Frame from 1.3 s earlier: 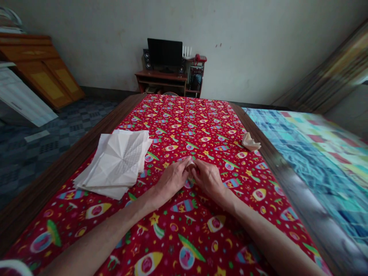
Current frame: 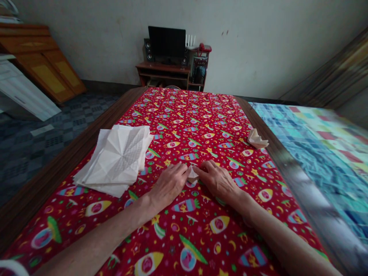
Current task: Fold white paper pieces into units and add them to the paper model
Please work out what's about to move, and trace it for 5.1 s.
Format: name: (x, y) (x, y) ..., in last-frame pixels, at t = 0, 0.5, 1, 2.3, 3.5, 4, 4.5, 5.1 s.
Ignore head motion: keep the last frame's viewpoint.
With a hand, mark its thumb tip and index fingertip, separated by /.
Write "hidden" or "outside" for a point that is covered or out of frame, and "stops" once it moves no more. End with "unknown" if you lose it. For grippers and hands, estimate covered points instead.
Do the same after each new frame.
left hand: (187, 176)/(191, 171) (188, 178)/(187, 181) (188, 178)/(187, 180) (186, 177)/(184, 178) (186, 168)/(188, 169) (188, 176)/(188, 177) (186, 175)/(184, 178) (185, 175)/(183, 179)
right hand: (200, 176)/(194, 171) (200, 179)/(199, 180) (201, 180)/(200, 181) (197, 178)/(202, 180) (197, 177)/(197, 176) (199, 178)/(197, 181) stops

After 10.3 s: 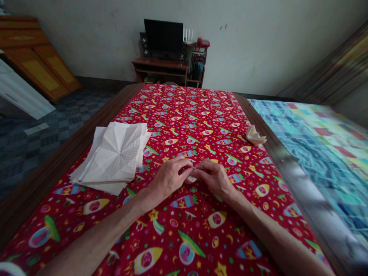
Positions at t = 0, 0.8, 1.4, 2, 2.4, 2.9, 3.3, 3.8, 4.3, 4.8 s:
small folded paper unit: (191, 175) (188, 160) (193, 166) (191, 165) (190, 167) (189, 166) (188, 165) (190, 161) (190, 173) (193, 176)
left hand: (192, 169)/(193, 170) (172, 154)/(172, 156) (182, 172)/(195, 165) (192, 183)/(198, 170) (180, 181)/(187, 169) (179, 168)/(183, 162) (181, 165)/(185, 161) (192, 159)/(193, 157) (188, 167)/(192, 163) (187, 169)/(194, 157)
right hand: (192, 171)/(192, 173) (206, 160)/(205, 164) (204, 164)/(205, 167) (198, 185)/(188, 171) (200, 188)/(192, 171) (200, 174)/(195, 171) (198, 168)/(197, 167) (196, 173)/(197, 174) (194, 170)/(191, 166) (199, 172)/(199, 176)

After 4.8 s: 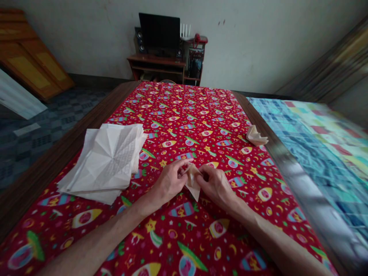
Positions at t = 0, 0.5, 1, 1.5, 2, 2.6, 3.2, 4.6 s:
small folded paper unit: (193, 180) (193, 177) (197, 172) (269, 125) (265, 130) (262, 129) (266, 131) (268, 133)
left hand: (186, 174)/(194, 160) (196, 170)/(191, 156) (196, 167)/(194, 157) (187, 168)/(193, 165) (187, 167)/(194, 168) (226, 157)/(235, 155) (261, 144)/(264, 144) (261, 144)/(265, 143)
right hand: (199, 176)/(199, 180) (200, 173)/(200, 171) (202, 174)/(197, 174) (272, 123)/(269, 125) (268, 127)/(266, 129) (267, 127)/(264, 128) (271, 128)/(267, 131) (269, 131)/(266, 132)

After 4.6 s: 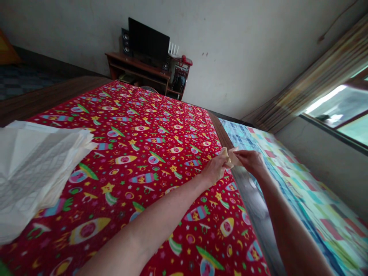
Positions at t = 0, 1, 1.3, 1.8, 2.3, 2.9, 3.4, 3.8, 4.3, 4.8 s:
right hand: (234, 155)/(232, 154) (233, 155)/(229, 154) (231, 154)/(229, 155) (229, 158)/(226, 158) (229, 159)/(227, 162) (227, 158)/(227, 163) (225, 156)/(223, 160) (233, 151)/(231, 154) (206, 178)/(207, 185) (187, 192)/(189, 196)

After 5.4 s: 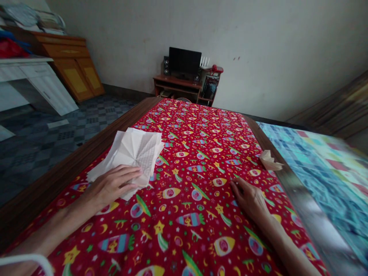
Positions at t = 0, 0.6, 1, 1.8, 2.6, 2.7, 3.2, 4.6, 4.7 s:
creased white paper sheet: (136, 158) (136, 158) (135, 159) (136, 158) (136, 159) (136, 159) (186, 170) (196, 178) (196, 179)
creased white paper sheet: hidden hidden hidden hidden hidden hidden (146, 166) (134, 154) (133, 154)
left hand: (136, 184)/(144, 174) (135, 182)/(144, 174) (134, 183)/(143, 175) (130, 179)/(135, 171) (128, 177)/(135, 174) (128, 178)/(137, 174) (183, 192)/(188, 191) (124, 165)/(135, 170) (119, 166)/(133, 171)
right hand: (232, 184)/(231, 186) (232, 184)/(232, 186) (231, 184)/(232, 185) (232, 184)/(232, 186) (231, 184)/(232, 186) (231, 184)/(232, 187) (233, 185)/(233, 189) (223, 195)/(210, 188) (222, 197)/(210, 191)

